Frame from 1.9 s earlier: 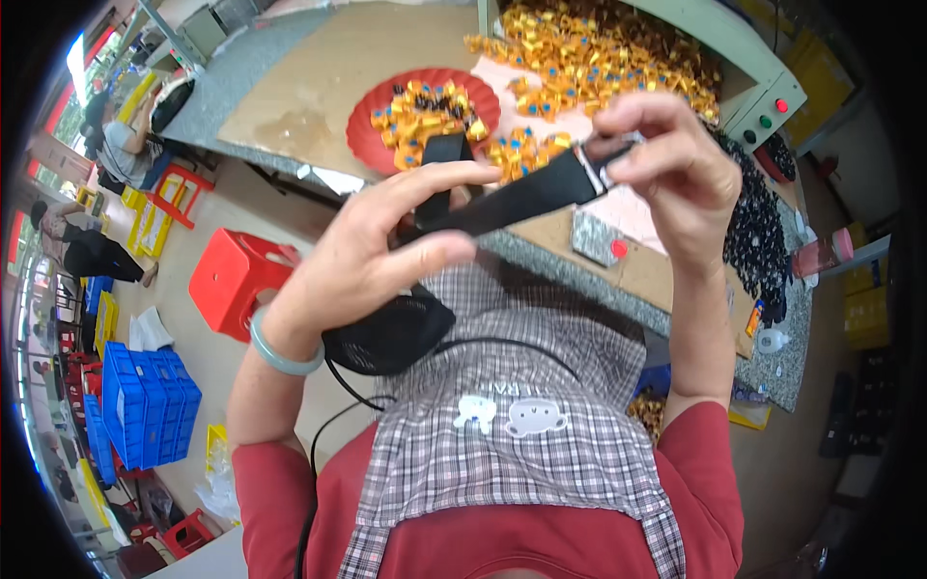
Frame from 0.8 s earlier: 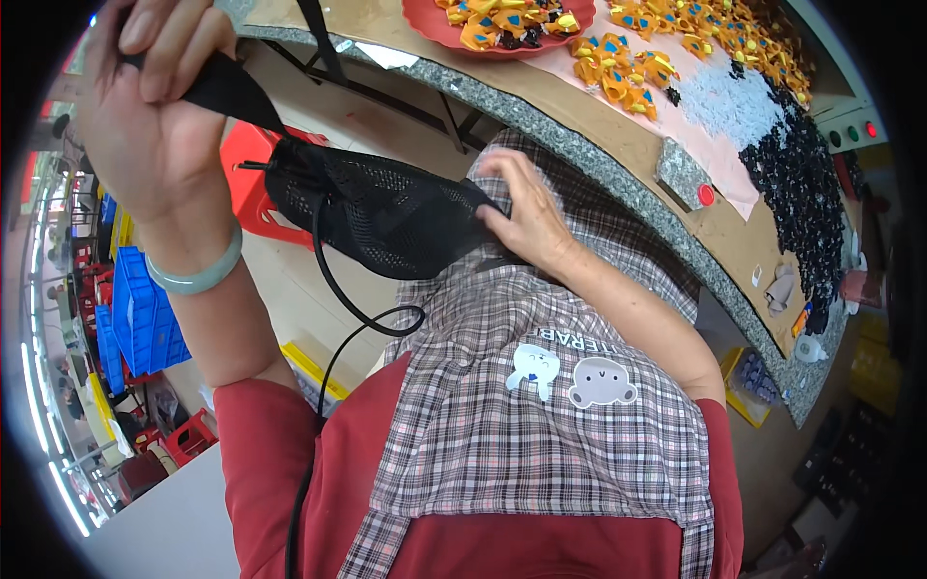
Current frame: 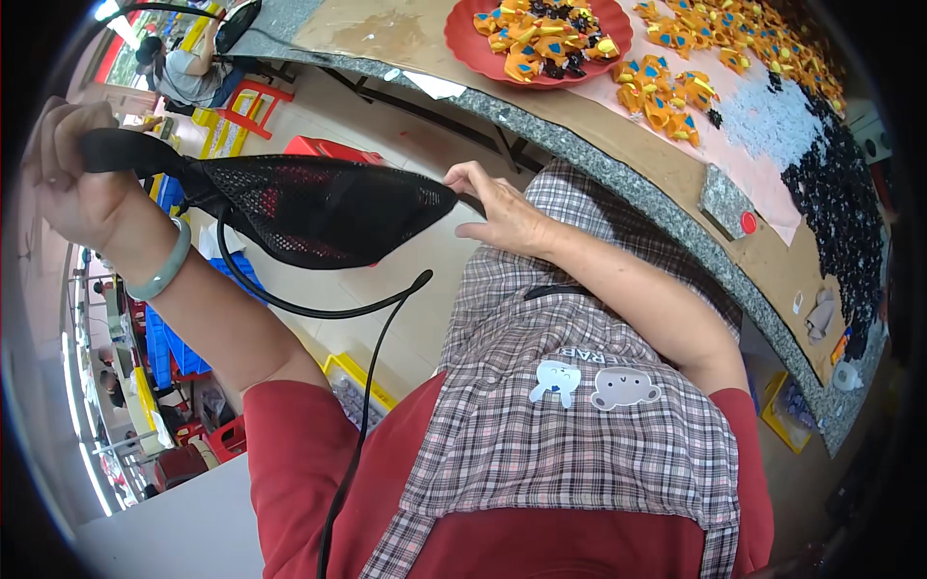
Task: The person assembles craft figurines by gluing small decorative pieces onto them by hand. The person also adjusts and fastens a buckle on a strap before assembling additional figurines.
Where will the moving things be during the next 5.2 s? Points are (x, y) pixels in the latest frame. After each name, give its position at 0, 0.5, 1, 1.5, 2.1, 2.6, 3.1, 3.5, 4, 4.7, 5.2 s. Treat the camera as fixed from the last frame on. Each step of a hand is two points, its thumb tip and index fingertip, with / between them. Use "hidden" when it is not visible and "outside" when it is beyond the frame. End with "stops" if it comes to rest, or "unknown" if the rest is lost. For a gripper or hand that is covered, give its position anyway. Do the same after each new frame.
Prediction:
black mesh waist pouch with buckle strap: (322, 211) (331, 303) (418, 323) (413, 304) (368, 313) (427, 339) (423, 347) (424, 354) (433, 357) (434, 318) (496, 298)
right hand: (462, 223)/(450, 182) (484, 306)/(483, 303) (449, 278)/(460, 280) (500, 230)/(491, 205) (707, 371)/(704, 376) (721, 355)/(715, 360) (722, 350)/(716, 353) (727, 338)/(720, 342) (739, 311)/(731, 316) (755, 328)/(744, 330) (779, 413)/(766, 410)

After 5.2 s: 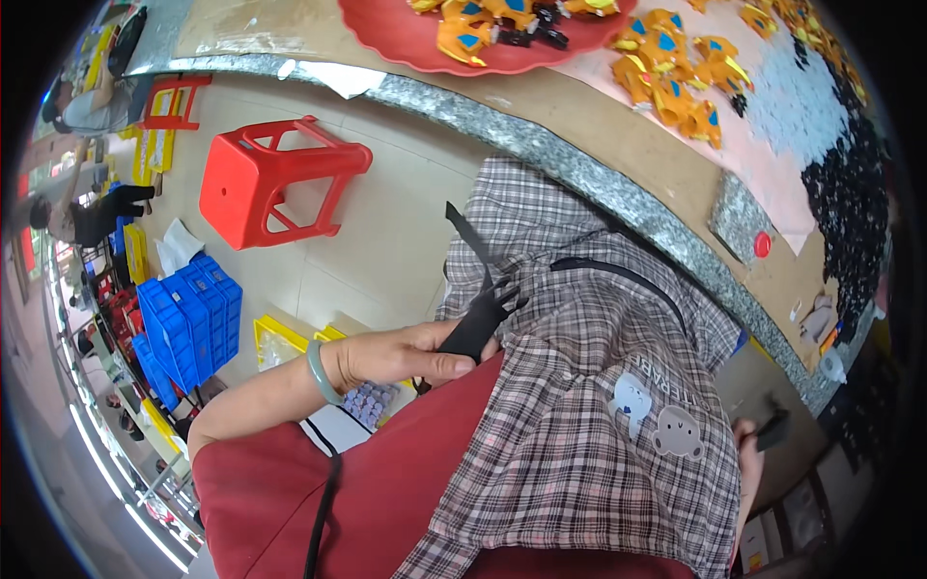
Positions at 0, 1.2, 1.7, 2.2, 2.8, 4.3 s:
black mesh waist pouch with buckle strap: (471, 333) (570, 302) (555, 296) (536, 293) (582, 297) (595, 304)
left hand: (463, 372)/(482, 370) (559, 294)/(564, 303) (561, 312)/(573, 302) (541, 288)/(548, 294) (580, 278)/(578, 287) (582, 307)/(575, 306)
right hand: (760, 424)/(749, 419) (646, 345)/(651, 331) (635, 343)/(632, 330) (639, 317)/(642, 300) (585, 324)/(577, 310) (609, 314)/(603, 296)

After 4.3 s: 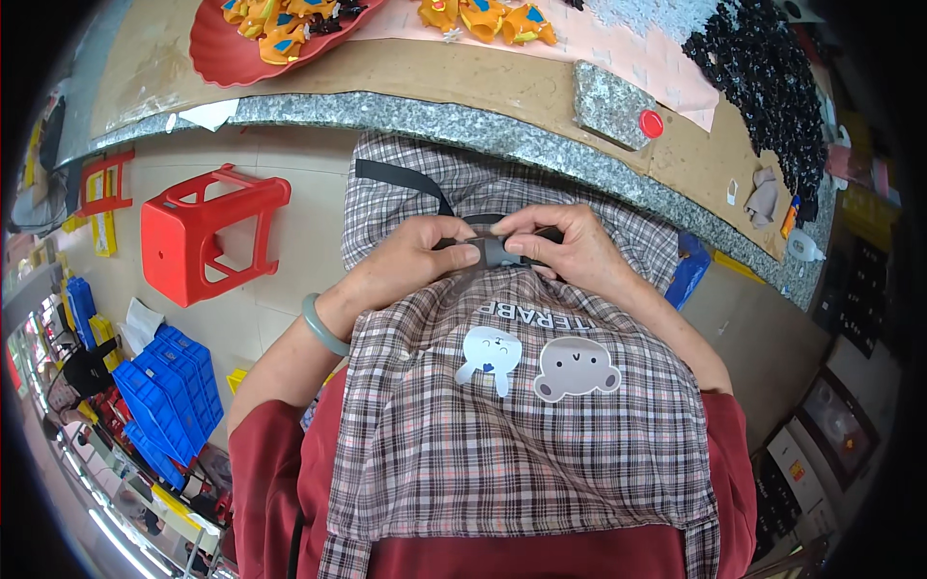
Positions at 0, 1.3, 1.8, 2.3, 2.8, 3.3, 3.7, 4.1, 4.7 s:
black mesh waist pouch with buckle strap: (492, 250) (493, 272) (505, 267) (505, 267) hidden hidden hidden hidden hidden
left hand: (476, 256)/(473, 259) (440, 260)/(454, 232) (310, 189)/(315, 151) (498, 48)/(526, 6) (506, 32)/outside outside outside outside outside
right hand: (508, 255)/(498, 239) (529, 273)/(505, 219) (680, 203)/(673, 179) (719, 97)/(723, 74) (639, 22)/outside (707, 83)/(710, 65) (708, 84)/(708, 69) (709, 91)/(706, 75) (724, 98)/(727, 81)

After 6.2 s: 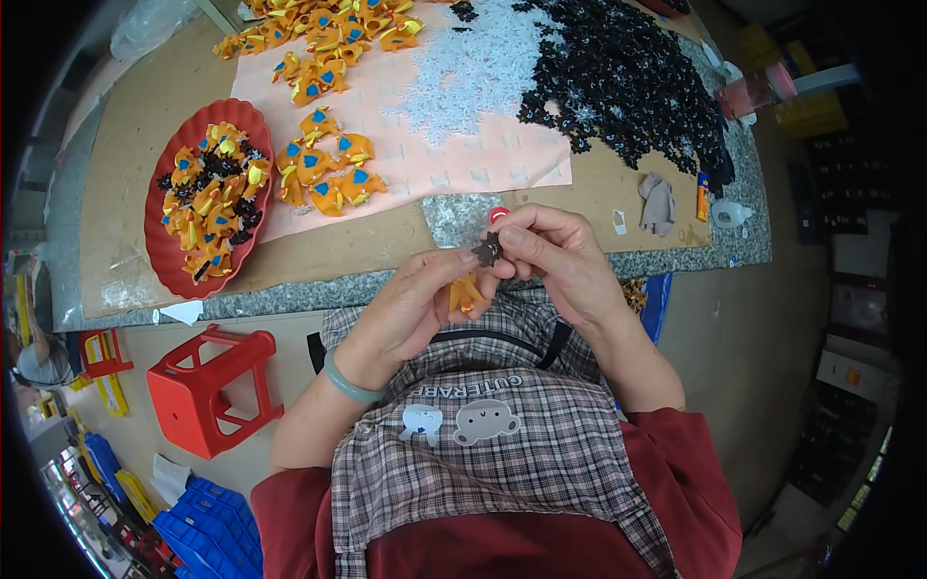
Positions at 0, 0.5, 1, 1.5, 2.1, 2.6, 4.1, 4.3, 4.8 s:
orange dragon figurine: (465, 295) (431, 266) (420, 260) (442, 286) (449, 263) (441, 262) (440, 268) (441, 265) (440, 285)
small black plastic base piece: (488, 249) (485, 254) (481, 247) (481, 259) (524, 228) (528, 225) (518, 218) (529, 214) (489, 268)
left hand: (469, 248)/(497, 276) (471, 262)/(469, 266) (461, 255)/(455, 237) (462, 262)/(471, 274) (439, 256)/(463, 242) (464, 273)/(466, 240) (442, 270)/(461, 254) (437, 261)/(458, 244) (438, 245)/(460, 262)
right hand: (507, 233)/(490, 232) (507, 225)/(479, 222) (498, 248)/(479, 234) (498, 259)/(484, 240) (529, 232)/(519, 217) (531, 228)/(519, 215) (529, 220)/(517, 206) (534, 218)/(524, 203) (485, 276)/(479, 257)

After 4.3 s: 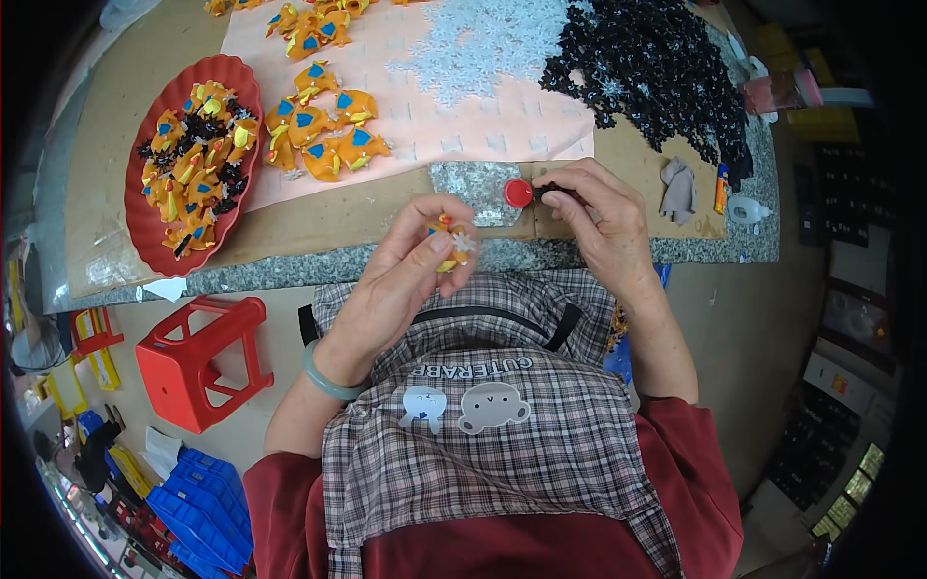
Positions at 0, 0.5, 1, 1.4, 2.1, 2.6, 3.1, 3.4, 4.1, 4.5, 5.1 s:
orange dragon figurine: (450, 243) (448, 266) (426, 256) (428, 255) (428, 246) (228, 173) hidden hidden hidden hidden hidden
small black plastic base piece: (547, 190) (505, 249) (480, 278) (477, 279) (463, 277) (269, 169) hidden hidden hidden hidden hidden
left hand: (446, 238)/(470, 220) (448, 219)/(471, 239) (456, 222)/(456, 252) (460, 223)/(459, 253) (462, 221)/(450, 248) (246, 171)/(246, 159) (321, 172)/(325, 138) (379, 118)/(381, 90) (247, 199)/(253, 172) (161, 327)/(155, 311) (493, 268)/(514, 270)
right hand: (553, 194)/(543, 178) (500, 257)/(493, 236) (469, 294)/(469, 267) (468, 293)/(469, 267) (471, 292)/(472, 265) (512, 256)/(509, 215) (585, 182)/(583, 164) (532, 255)/(518, 240) outside outside outside

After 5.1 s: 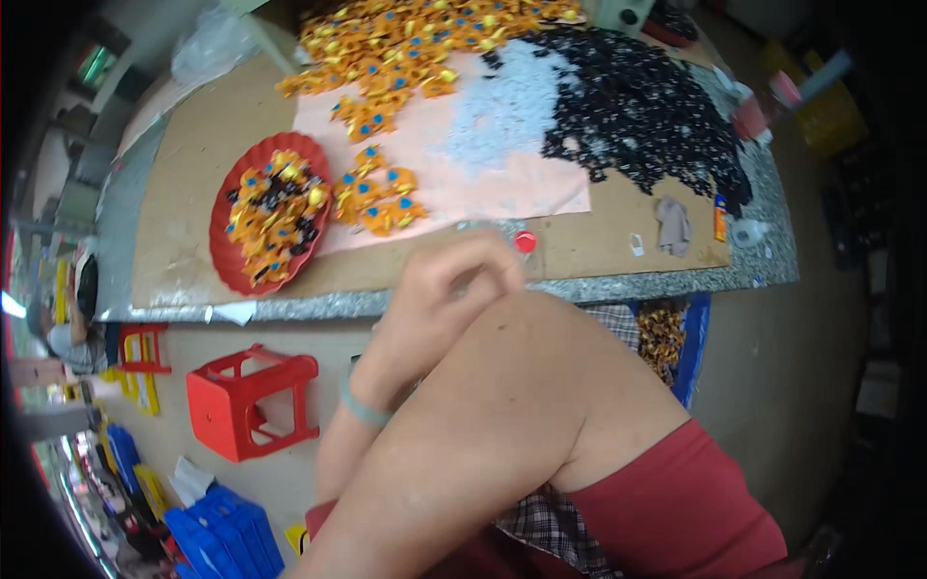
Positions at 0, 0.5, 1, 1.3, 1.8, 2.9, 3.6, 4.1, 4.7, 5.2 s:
orange dragon figurine: (403, 211) (403, 211) (397, 210) (379, 209) (426, 247) (452, 258) (462, 269) (466, 270) (464, 292) (464, 295)
small black plastic base piece: hidden hidden (590, 171) (597, 183) (610, 170) (551, 236) (537, 242) (544, 236) (496, 279) (493, 287)
left hand: (485, 283)/(500, 283) (401, 227)/(407, 207) (397, 217)/(406, 197) (396, 211)/(399, 187) (450, 249)/(455, 215) (459, 266)/(471, 234) (460, 253)/(485, 245) (464, 252)/(487, 247) (466, 241)/(484, 262) (474, 248)/(487, 268)
right hand: outside (517, 306)/(496, 300) (595, 180)/(596, 169) (597, 187)/(598, 170) (618, 176)/(609, 160) (552, 240)/(542, 225) (542, 243)/(534, 229) (545, 241)/(537, 228) (493, 288)/(491, 268) (493, 294)/(487, 277)

